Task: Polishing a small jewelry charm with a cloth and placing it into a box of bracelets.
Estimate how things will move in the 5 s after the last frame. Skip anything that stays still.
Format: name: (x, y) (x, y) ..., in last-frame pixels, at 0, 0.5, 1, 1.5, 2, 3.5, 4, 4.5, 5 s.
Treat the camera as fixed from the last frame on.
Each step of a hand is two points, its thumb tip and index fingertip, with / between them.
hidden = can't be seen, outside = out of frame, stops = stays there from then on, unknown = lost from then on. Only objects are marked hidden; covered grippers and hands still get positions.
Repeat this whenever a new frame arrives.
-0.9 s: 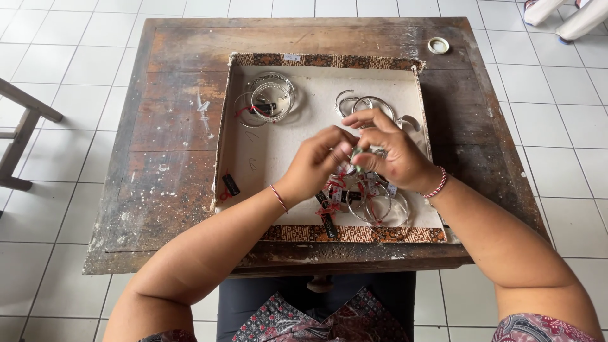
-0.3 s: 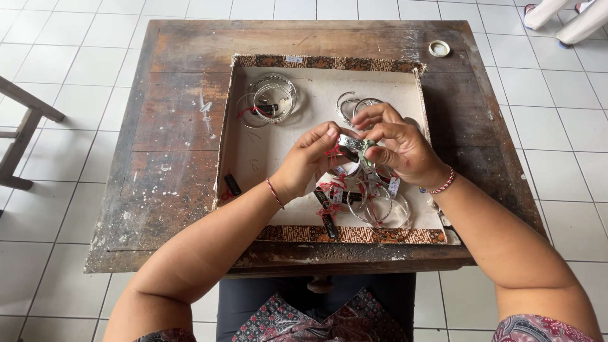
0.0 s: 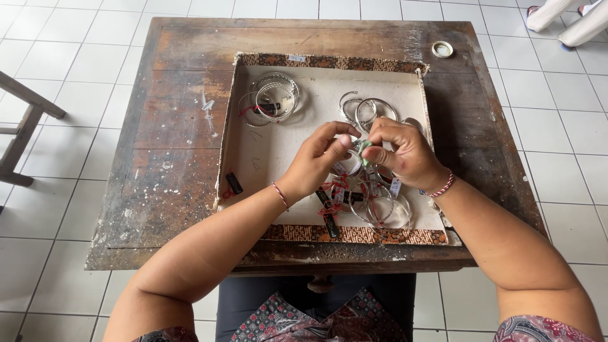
small silver jewelry piece with red string: (350, 143) (347, 137) (345, 134) (344, 134) (341, 129) (352, 136) (345, 133) stops
small green polishing cloth: (364, 151) (357, 148) (358, 148) (356, 147) (361, 134) (362, 146) stops
left hand: (349, 136)/(357, 132) (349, 135)/(351, 123) (351, 135)/(350, 121) (350, 135)/(350, 118) (330, 117)/(344, 113) (358, 144)/(360, 122) (352, 136)/(351, 125) (355, 146)/(351, 135) (352, 143)/(349, 132)
right hand: (363, 150)/(370, 160) (360, 154)/(361, 151) (361, 147)/(364, 152) (360, 151)/(359, 146) (369, 139)/(363, 144) (363, 149)/(363, 157) (380, 139)/(359, 143) (360, 147)/(356, 144) (365, 142)/(366, 146)

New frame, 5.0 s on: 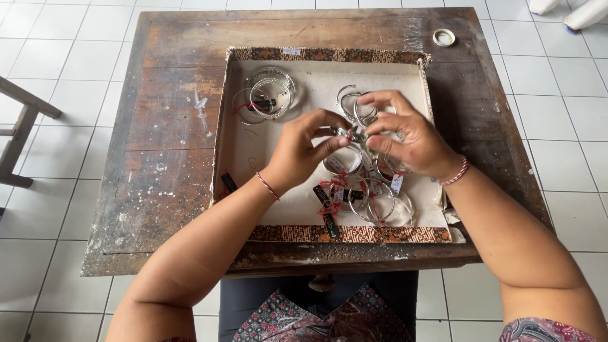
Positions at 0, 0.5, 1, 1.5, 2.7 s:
small silver jewelry piece with red string: (343, 134) (345, 137) (347, 138) (348, 149) (352, 147)
left hand: (350, 140)/(347, 129) (352, 146)/(351, 132) (351, 145)/(349, 134) (357, 156)/(356, 146) (357, 154)/(353, 149)
right hand: (363, 139)/(365, 143) (357, 143)/(361, 149) (368, 141)/(374, 142) (354, 153)/(363, 158) (373, 150)/(375, 156)

